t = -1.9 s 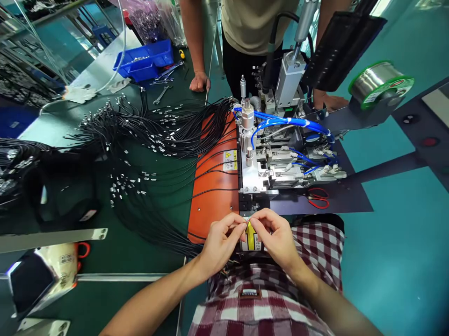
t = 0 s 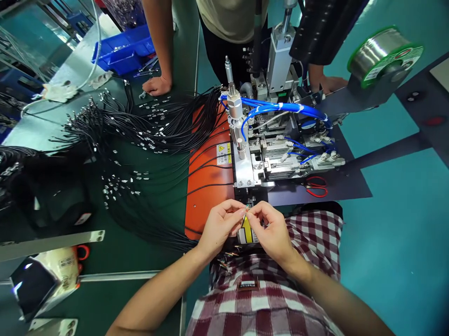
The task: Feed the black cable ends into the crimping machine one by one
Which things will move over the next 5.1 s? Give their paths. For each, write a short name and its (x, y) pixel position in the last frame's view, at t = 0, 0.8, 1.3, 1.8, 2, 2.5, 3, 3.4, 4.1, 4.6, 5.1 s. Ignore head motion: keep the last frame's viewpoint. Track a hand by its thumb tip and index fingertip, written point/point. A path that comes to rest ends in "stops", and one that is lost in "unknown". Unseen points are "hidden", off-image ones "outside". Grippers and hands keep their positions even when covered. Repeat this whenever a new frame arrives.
left hand: (247, 209)/(246, 211) (249, 210)/(246, 215) (249, 211)/(246, 218) (249, 213)/(247, 219) (248, 213)/(246, 216) (248, 212)/(245, 215) (248, 214)/(245, 215) (248, 214)/(244, 216) (247, 212)/(244, 216) (248, 213)/(244, 218) (251, 219)/(251, 219)

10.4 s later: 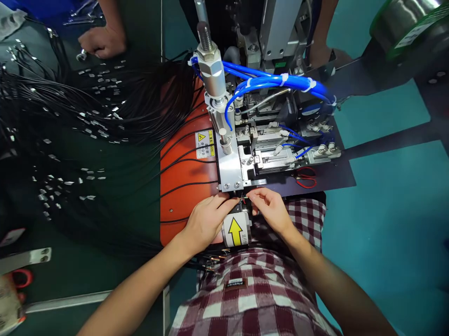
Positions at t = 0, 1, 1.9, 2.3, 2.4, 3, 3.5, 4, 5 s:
black cable with metal connector: (167, 222) (167, 221) (167, 222) (167, 221) (167, 221) (166, 229) (164, 238) stops
left hand: (228, 208)/(238, 200) (229, 209)/(238, 200) (228, 209)/(238, 200) (229, 209)/(238, 200) (229, 209)/(238, 200) (233, 220)/(239, 205) (235, 215)/(234, 221) stops
right hand: (249, 193)/(248, 198) (245, 197)/(247, 201) (245, 198)/(247, 201) (247, 198)/(247, 203) (247, 198)/(248, 203) (247, 209)/(249, 216) (239, 220)/(239, 225) (238, 219)/(240, 220) (234, 218)/(238, 221)

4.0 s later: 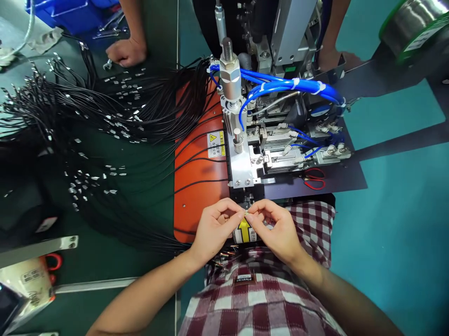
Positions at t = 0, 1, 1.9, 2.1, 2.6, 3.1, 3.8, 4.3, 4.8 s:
black cable with metal connector: (180, 230) (180, 229) (180, 230) (180, 230) (180, 230) (179, 231) (179, 228) (180, 220) (180, 216)
left hand: (245, 212)/(243, 218) (245, 213)/(242, 216) (247, 213)/(243, 217) (246, 213)/(242, 217) (245, 212)/(241, 216) (245, 212)/(240, 216) (248, 218)/(246, 219) (238, 206)/(247, 203) (237, 204)/(245, 198)
right hand: (248, 215)/(250, 216) (244, 214)/(248, 217) (246, 213)/(248, 216) (245, 214)/(247, 217) (245, 214)/(247, 216) (248, 213)/(247, 216) (249, 212)/(252, 220) (256, 196)/(258, 202) (253, 194)/(255, 199)

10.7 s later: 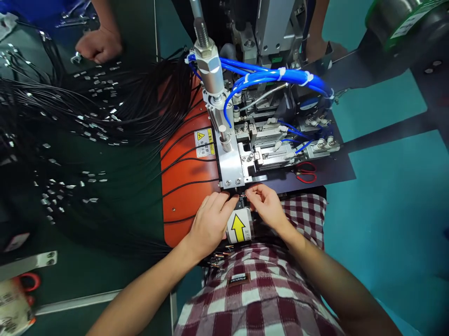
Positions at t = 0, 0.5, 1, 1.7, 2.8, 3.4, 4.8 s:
black cable with metal connector: (170, 222) (170, 221) (170, 221) (170, 221) (168, 180) stops
black cable with metal connector: hidden hidden hidden hidden hidden (148, 251) (164, 232)
left hand: (229, 209)/(238, 197) (232, 210)/(238, 197) (232, 208)/(241, 197) (223, 216)/(231, 198) (197, 235)/(204, 234) (145, 258)/(159, 246) (238, 216)/(238, 218)
right hand: (246, 191)/(247, 195) (246, 189)/(248, 197) (247, 189)/(249, 198) (246, 189)/(249, 198) (280, 199)/(275, 203) (266, 213)/(265, 214) (245, 209)/(249, 212)

